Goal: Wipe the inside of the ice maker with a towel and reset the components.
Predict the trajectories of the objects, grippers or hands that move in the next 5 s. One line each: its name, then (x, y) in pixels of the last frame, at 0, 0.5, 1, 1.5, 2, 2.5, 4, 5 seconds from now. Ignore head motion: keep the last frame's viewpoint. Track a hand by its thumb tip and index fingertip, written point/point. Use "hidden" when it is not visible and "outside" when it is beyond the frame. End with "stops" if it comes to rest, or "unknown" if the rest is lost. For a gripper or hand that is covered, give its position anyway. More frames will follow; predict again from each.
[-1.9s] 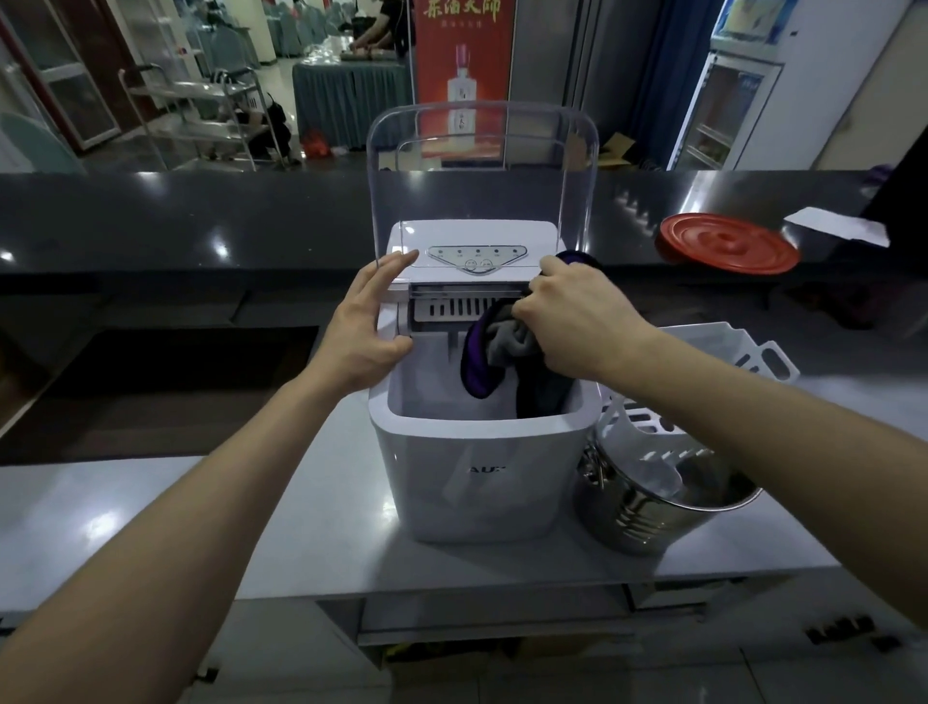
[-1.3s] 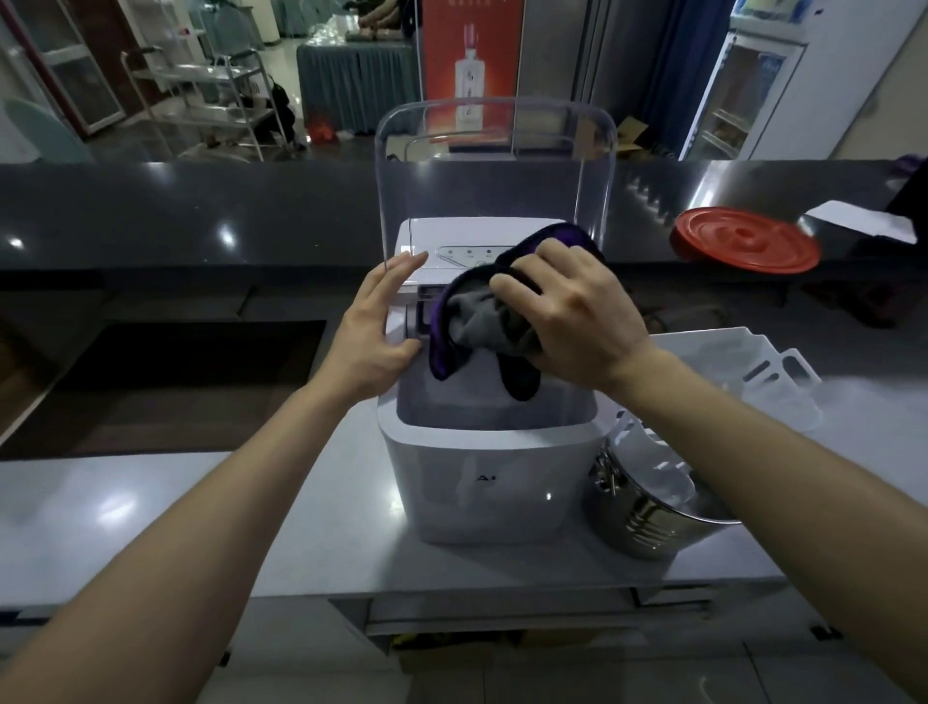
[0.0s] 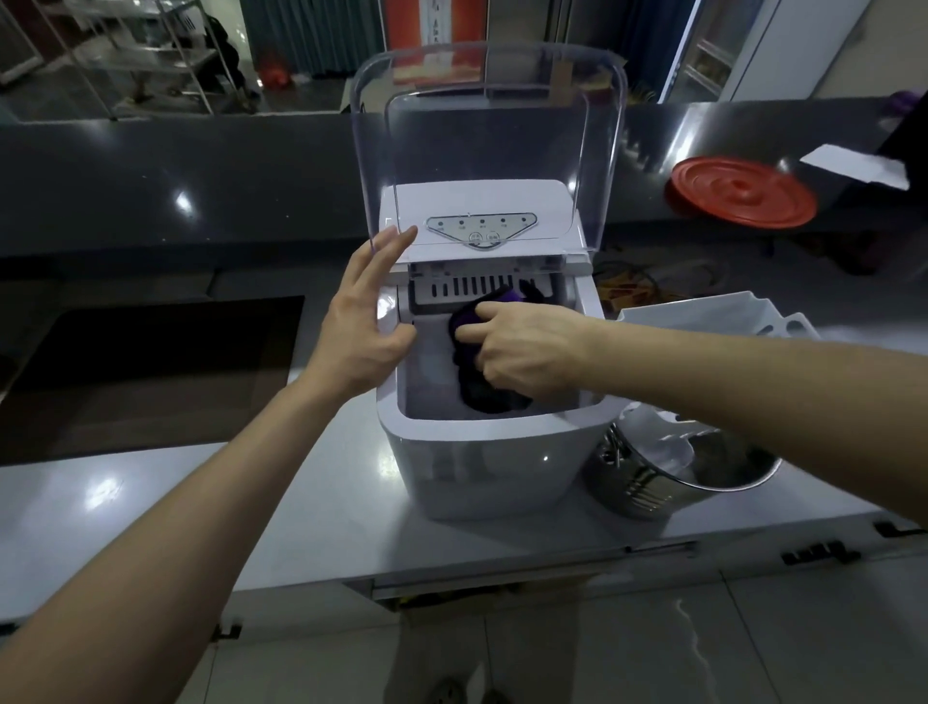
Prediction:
purple and gray towel: (478, 356) (439, 345) (514, 368) (490, 342) (505, 329) (559, 278) (836, 317) (792, 230)
white slotted ice basket: (710, 341) (710, 341) (710, 341) (710, 341) (710, 341) (710, 341) (673, 388) (573, 320)
left hand: (401, 330)/(415, 234) (401, 333)/(415, 236) (407, 326)/(413, 232) (404, 330)/(414, 235) (404, 330)/(414, 234) (427, 290)/(409, 223) (634, 328)/(612, 355) (518, 240)/(541, 270)
right hand: (503, 379)/(518, 376) (439, 390)/(454, 394) (534, 351)/(535, 345) (523, 318)/(511, 326) (550, 328)/(535, 304) (598, 290)/(593, 238) (856, 317)/(906, 267) (826, 228)/(872, 173)

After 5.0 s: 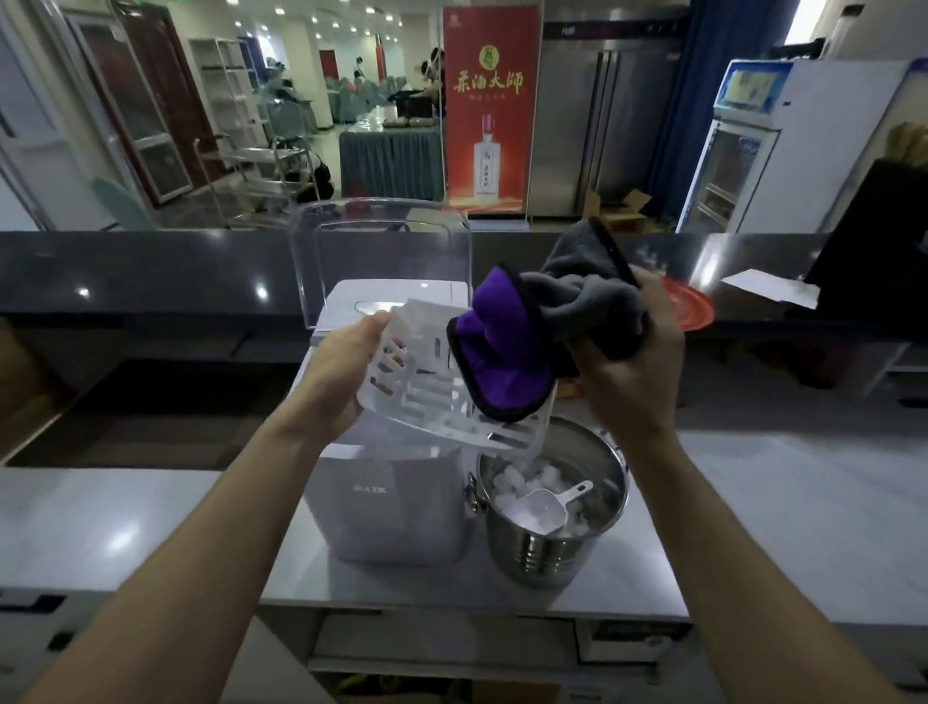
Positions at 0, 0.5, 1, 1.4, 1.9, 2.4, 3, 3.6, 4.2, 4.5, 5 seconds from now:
purple and gray towel: (548, 316) (406, 282) (359, 336) (348, 333) (345, 347) (397, 325) (467, 241) (400, 330) (376, 274) (425, 276) (400, 289)
white slotted ice basket: (442, 380) (362, 361) (377, 399) (389, 393) (394, 391) (374, 356) (365, 336) (363, 383) (361, 362) (357, 330) (344, 321)
left hand: (386, 316)/(411, 339) (303, 282)/(305, 308) (323, 320)/(346, 328) (318, 303)/(350, 301) (315, 301)/(353, 305) (287, 294)/(327, 293) (275, 300)/(302, 300) (299, 341)/(313, 351) (314, 289)/(343, 308) (297, 288)/(328, 310) (282, 291)/(305, 286)
right hand: (561, 315)/(600, 282) (413, 268)/(461, 213) (357, 350)/(380, 278) (347, 309)/(349, 272) (350, 313)/(343, 281) (421, 323)/(431, 264) (475, 228)/(559, 190) (417, 295)/(416, 257) (392, 254)/(426, 196) (433, 269)/(503, 227) (404, 268)/(479, 203)

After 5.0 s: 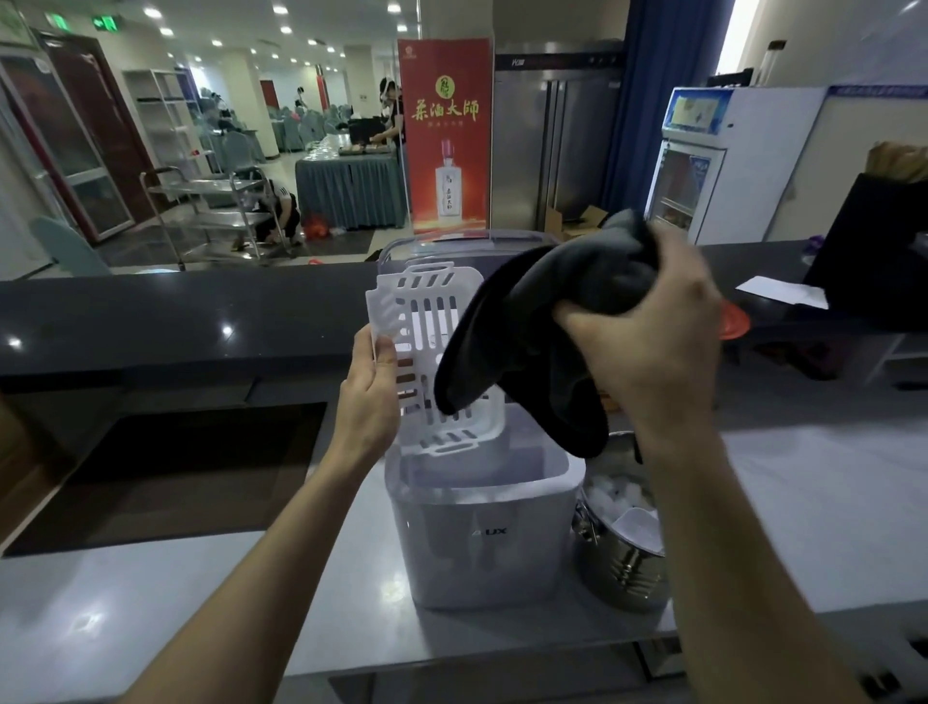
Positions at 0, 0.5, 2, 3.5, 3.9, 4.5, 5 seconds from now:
purple and gray towel: (544, 322) (492, 346) (546, 391) (476, 434) (472, 449) (490, 368) (580, 335)
white slotted ice basket: (435, 357) (467, 367) (453, 344) (475, 332) (476, 350) (476, 356) (467, 349)
left hand: (383, 331)/(396, 324) (433, 349)/(434, 319) (426, 347)/(438, 345) (426, 319)/(438, 330) (428, 346)/(433, 327) (437, 337)/(446, 296) (429, 328)/(432, 283)
right hand: (555, 301)/(627, 232) (513, 297)/(531, 276) (549, 390)/(541, 391) (487, 428)/(498, 414) (479, 462)/(501, 437) (531, 326)/(515, 300) (642, 300)/(648, 268)

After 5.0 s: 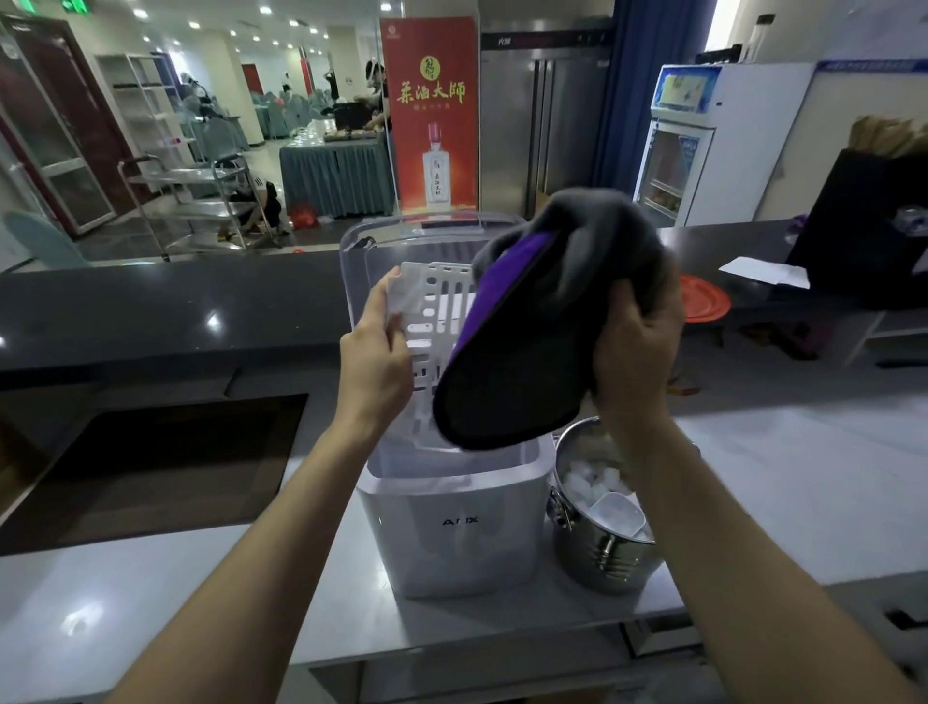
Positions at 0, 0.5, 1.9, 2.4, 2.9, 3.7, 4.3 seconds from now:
purple and gray towel: (544, 319) (619, 328) (613, 455) (614, 480) (612, 512) (613, 525) (615, 517)
white slotted ice basket: (435, 337) (439, 361) (452, 364) (452, 400) (452, 430) (449, 439) (454, 444)
left hand: (394, 316)/(396, 269) (393, 308)/(390, 302) (388, 342)/(358, 318) (368, 365)/(360, 362) (380, 402)/(367, 416) (377, 417)/(363, 428) (387, 414)/(373, 397)
right hand: (605, 281)/(611, 248) (687, 260)/(667, 264) (543, 337)/(556, 354) (532, 367)/(551, 383) (530, 406)/(544, 420) (511, 428)/(554, 430) (514, 412)/(560, 437)

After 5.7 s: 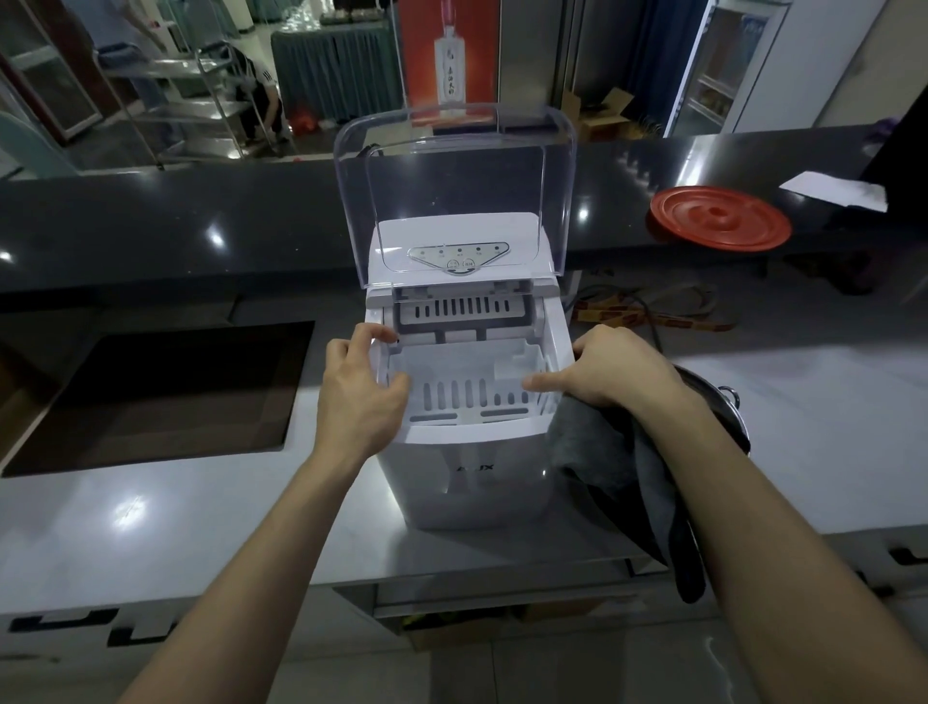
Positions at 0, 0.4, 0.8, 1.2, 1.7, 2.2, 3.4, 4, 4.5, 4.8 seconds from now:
purple and gray towel: (626, 467) (624, 468) (734, 471) (625, 309) (663, 275) (789, 195) (822, 230) (780, 266) (733, 285) (745, 258)
white slotted ice basket: (467, 385) (468, 385) (492, 386) stops
left hand: (402, 369)/(391, 336) (396, 377)/(394, 335) (396, 322)/(379, 313) (602, 280)/(601, 293) (628, 204)/(631, 176) (792, 138)/(760, 155) (641, 167)/(681, 119) (666, 113)/(704, 112) (669, 197)/(658, 121) (776, 175)/(760, 159)
right hand: (526, 379)/(568, 383) (544, 383)/(568, 384) (574, 293)/(614, 346) (726, 95)/(711, 186) (783, 253)/(759, 213) outside outside outside (874, 261)/(862, 280) (844, 194)/(827, 215)

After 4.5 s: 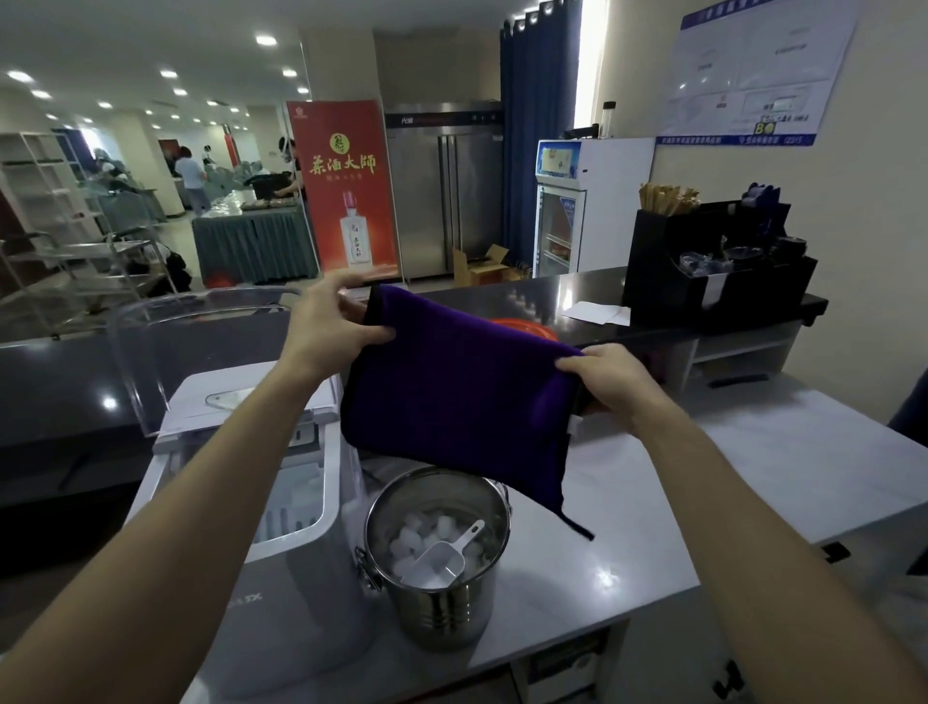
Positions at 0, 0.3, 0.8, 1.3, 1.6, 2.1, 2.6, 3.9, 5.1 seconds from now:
purple and gray towel: (464, 395) (448, 375) (428, 378) (325, 371) (270, 378) (247, 467) (255, 483) (462, 376) (580, 515)
left hand: (391, 337)/(377, 288) (444, 319)/(435, 309) (389, 326)/(402, 300) (275, 352)/(277, 319) (179, 378)/(145, 350) (220, 479)/(220, 468) (229, 494)/(234, 457) (426, 407)/(421, 378) (567, 548)/(541, 506)
right hand: (557, 366)/(560, 380) (499, 326)/(497, 340) (454, 364)/(465, 325) (319, 357)/(333, 320) (323, 347)/(338, 355) (310, 440)/(310, 419) (305, 454)/(300, 439) (523, 358)/(528, 339) (607, 532)/(598, 502)

